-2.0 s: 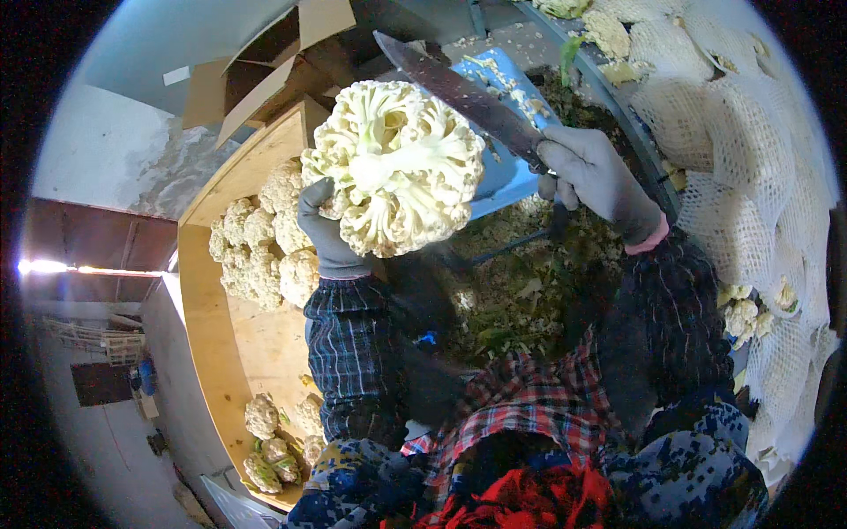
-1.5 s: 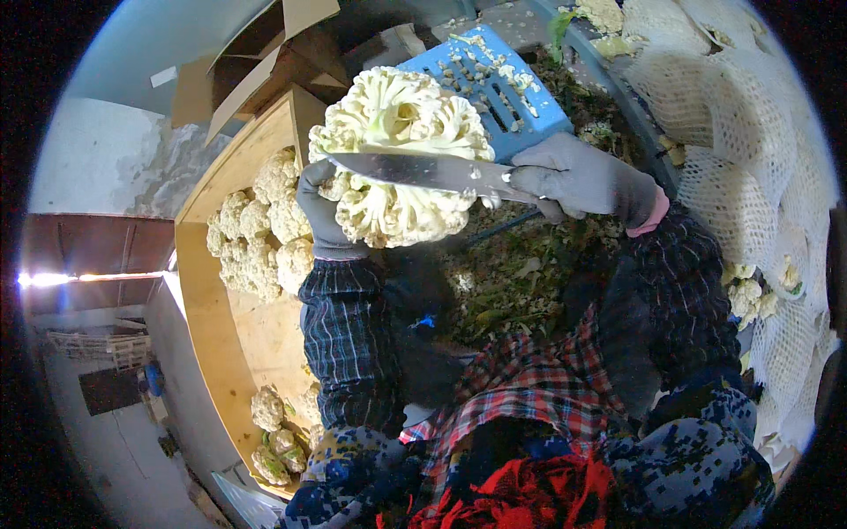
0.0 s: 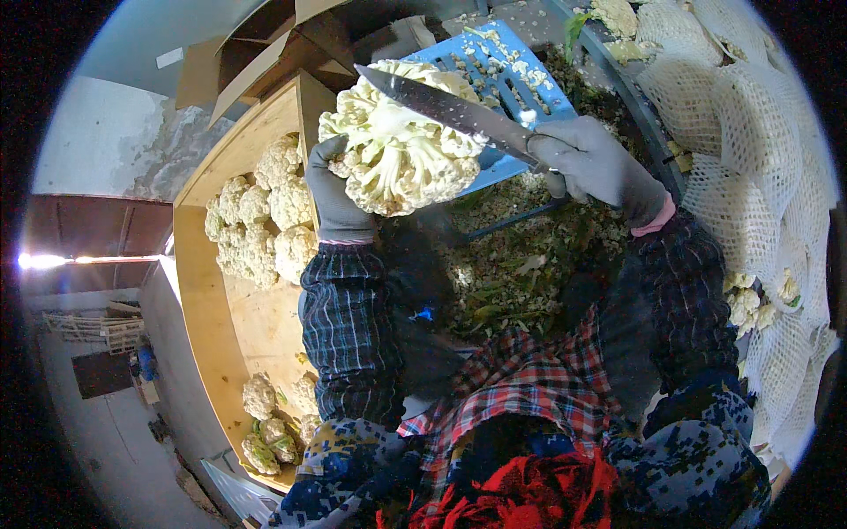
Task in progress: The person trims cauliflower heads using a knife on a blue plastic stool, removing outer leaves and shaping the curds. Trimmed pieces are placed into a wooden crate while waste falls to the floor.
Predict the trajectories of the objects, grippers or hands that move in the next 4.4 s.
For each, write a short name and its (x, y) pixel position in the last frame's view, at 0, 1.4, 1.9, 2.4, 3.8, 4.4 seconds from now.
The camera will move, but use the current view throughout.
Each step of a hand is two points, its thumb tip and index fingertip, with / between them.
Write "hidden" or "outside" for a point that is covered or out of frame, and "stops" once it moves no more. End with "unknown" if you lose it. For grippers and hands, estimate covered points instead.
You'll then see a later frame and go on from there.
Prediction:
white cauliflower head: (401, 139) (381, 127) (380, 127) (387, 128) (429, 99) (436, 112)
large steel knife: (466, 116) (442, 159) (433, 138) (448, 114) (530, 68) (546, 53)
left hand: (335, 140)/(353, 117) (326, 142)/(342, 113) (324, 144)/(339, 115) (322, 140)/(343, 113) (336, 132)/(367, 107) (381, 130)/(404, 111)
right hand: (534, 146)/(535, 168) (495, 179)/(497, 182) (489, 163)/(489, 172) (501, 152)/(499, 170) (521, 92)/(507, 86) (552, 72)/(530, 76)

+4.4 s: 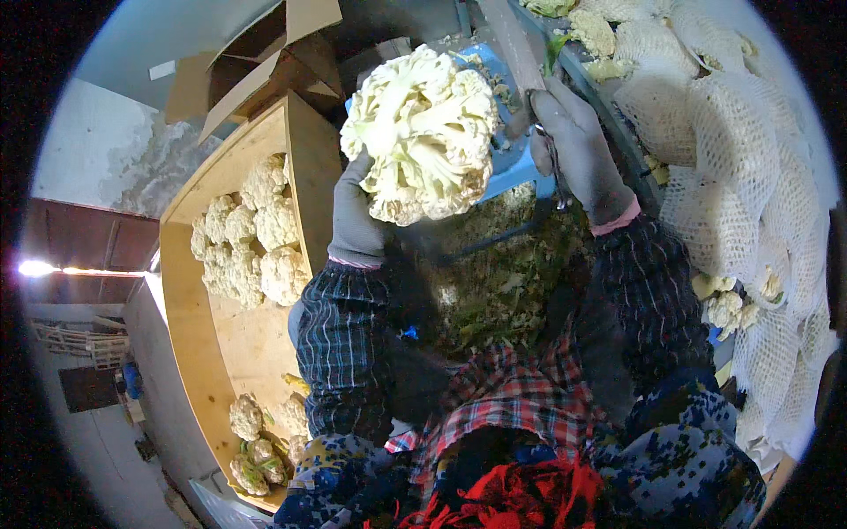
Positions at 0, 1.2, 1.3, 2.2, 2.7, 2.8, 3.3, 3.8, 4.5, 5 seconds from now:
white cauliflower head: (420, 135) (395, 138) (388, 134) (394, 138) (392, 137) (388, 136) (367, 126) (357, 122) (406, 144) (418, 149)
large steel knife: (525, 77) (435, 119) (457, 96) (440, 144) (437, 145) (426, 155) (443, 154) (461, 102) (431, 146) (433, 172)
left hand: (367, 153)/(389, 134) (357, 156)/(378, 133) (349, 156)/(370, 132) (342, 150)/(361, 133) (343, 151)/(361, 134) (341, 152)/(360, 133) (322, 153)/(338, 131) (311, 155)/(329, 131) (351, 151)/(372, 136) (369, 157)/(387, 140)
right hand: (531, 96)/(509, 99) (490, 154)/(489, 177) (495, 146)/(490, 169) (479, 165)/(483, 165) (468, 179)/(469, 197) (465, 183)/(471, 208) (495, 182)/(499, 185) (509, 149)/(506, 150) (489, 168)/(486, 157) (486, 187)/(480, 181)

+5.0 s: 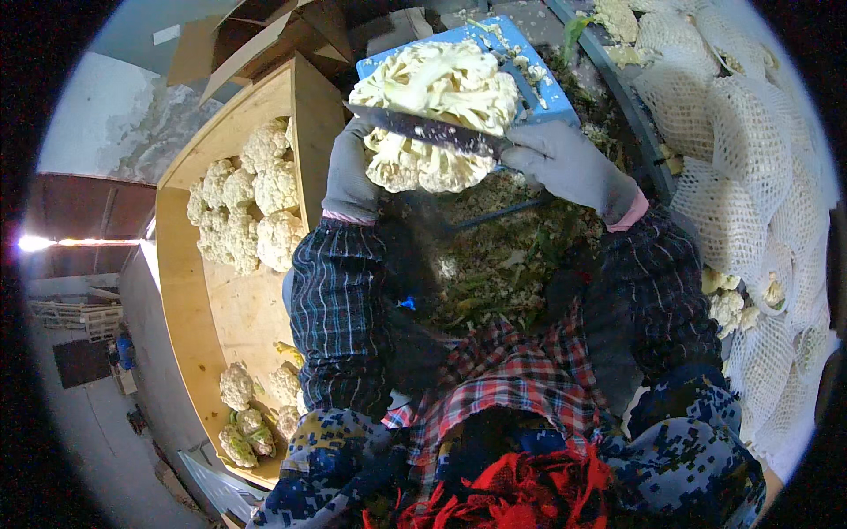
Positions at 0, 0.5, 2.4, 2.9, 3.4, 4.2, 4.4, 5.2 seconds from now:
white cauliflower head: (431, 112) (426, 98) (404, 92) (392, 90) (389, 83) (377, 82) (411, 84) (436, 105)
large steel knife: (447, 135) (460, 178) (460, 92) (581, 208) (543, 267) (568, 134) (528, 100) (494, 126)
left hand: (380, 116)/(399, 102) (367, 109)/(394, 97) (361, 111)/(369, 99) (350, 113)/(364, 98) (350, 109)/(365, 94) (343, 110)/(353, 94) (365, 103)/(373, 94) (391, 109)/(396, 107)
right hand: (502, 155)/(495, 149) (516, 185)/(507, 194) (500, 131)/(493, 149) (568, 217)/(567, 206) (540, 287)/(544, 265) (582, 181)/(575, 160) (563, 164)/(552, 155) (524, 173)/(519, 175)

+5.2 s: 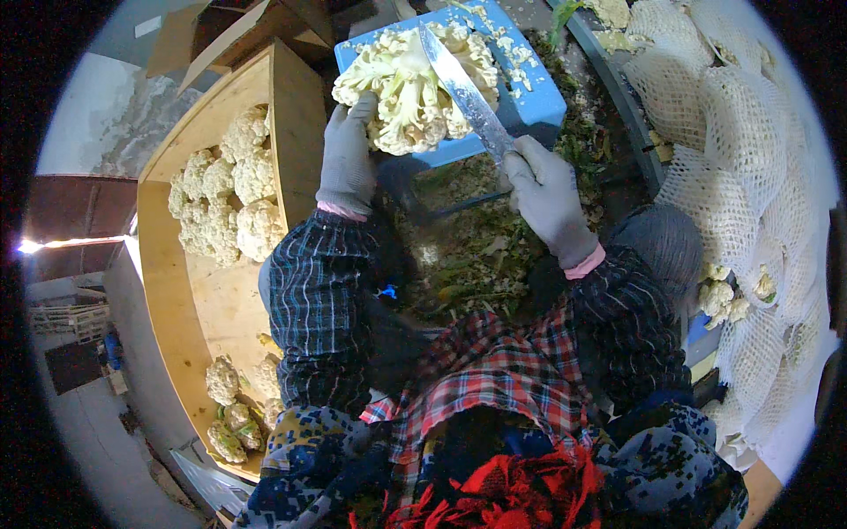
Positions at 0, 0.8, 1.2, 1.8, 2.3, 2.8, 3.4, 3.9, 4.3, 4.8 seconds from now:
white cauliflower head: (416, 87) (442, 60) (425, 83) (368, 76) (303, 74) (317, 69) (311, 68) (346, 80) (363, 80) (329, 75)
large steel knife: (476, 108) (538, 79) (521, 53) (436, 55) (431, 116) (435, 134) (454, 132) (485, 94) (442, 103) (458, 109)
left hand: (368, 92)/(375, 90) (399, 102)/(386, 66) (351, 95)/(386, 75) (336, 95)/(360, 70) (286, 110)/(288, 93) (303, 105)/(289, 93) (291, 103)/(292, 82) (310, 108)/(329, 82) (321, 107)/(342, 82) (289, 107)/(312, 79)
right hand: (507, 158)/(501, 160) (527, 88)/(514, 87) (504, 75)/(502, 72) (459, 116)/(459, 95) (485, 166)/(474, 140) (482, 174)/(476, 149) (505, 169)/(488, 160) (516, 143)/(500, 102) (520, 144)/(493, 112) (522, 146)/(502, 114)

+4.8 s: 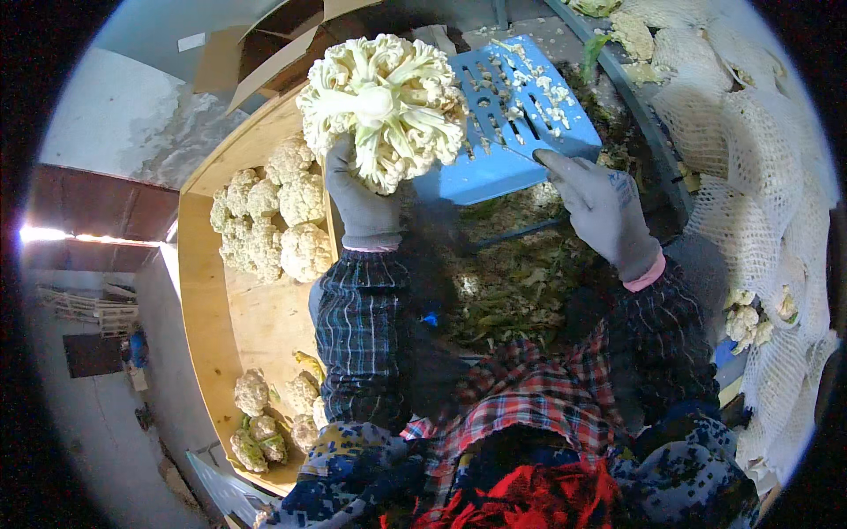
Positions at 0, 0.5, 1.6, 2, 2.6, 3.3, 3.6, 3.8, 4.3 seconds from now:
white cauliflower head: (383, 110) (380, 116) (423, 119) (430, 120) (435, 127) (426, 122) (434, 123) (440, 131) (432, 128)
large steel knife: (503, 147) (489, 150) (473, 110) (478, 109) (487, 122) (490, 125) (490, 113) (488, 120) (563, 100)
left hand: (345, 138)/(365, 112) (364, 144)/(371, 122) (397, 149)/(416, 126) (442, 162)/(431, 139) (395, 144)/(424, 126) (392, 145)/(414, 124) (405, 148)/(426, 127) (405, 147)/(434, 127) (441, 180)/(425, 141)
right hand: (561, 182)/(542, 152) (554, 194)/(534, 166) (538, 168)/(520, 132) (545, 165)/(525, 130) (569, 165)/(542, 128) (550, 170)/(535, 140) (562, 162)/(541, 128) (567, 165)/(544, 128) (580, 142)/(571, 120)

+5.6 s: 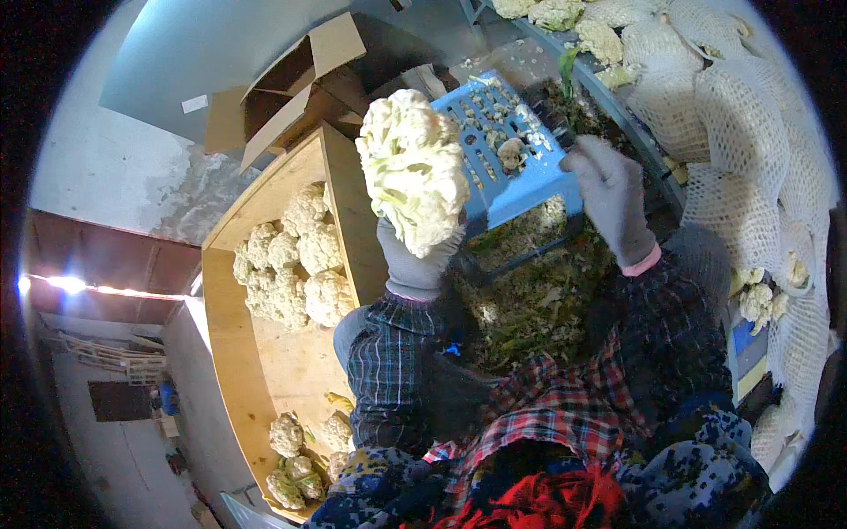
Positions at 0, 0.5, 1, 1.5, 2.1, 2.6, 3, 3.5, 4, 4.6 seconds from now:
white cauliflower head: (412, 169) (392, 163) (374, 165) (376, 165) (403, 157) (426, 161) (430, 161) (434, 158) (434, 154) (471, 157)
large steel knife: (529, 132) (521, 111) (519, 130) (549, 133) (554, 108) (508, 131) (519, 129) (482, 167) (547, 138) (552, 246)
left hand: (385, 196)/(413, 170) (362, 196)/(393, 159) (357, 196)/(375, 162) (359, 195)/(379, 162) (383, 191)/(398, 158) (398, 190)/(415, 162) (398, 183)/(417, 160) (400, 184)/(425, 160) (424, 189)/(430, 163) (434, 193)/(428, 159)
right hand: (567, 158)/(566, 152) (554, 114)/(554, 110) (551, 136)/(548, 126) (592, 147)/(593, 136) (583, 127)/(585, 121) (569, 162)/(566, 160) (563, 171)/(558, 179) (538, 199)/(545, 203) (557, 156)/(542, 164) (535, 182)/(504, 187)

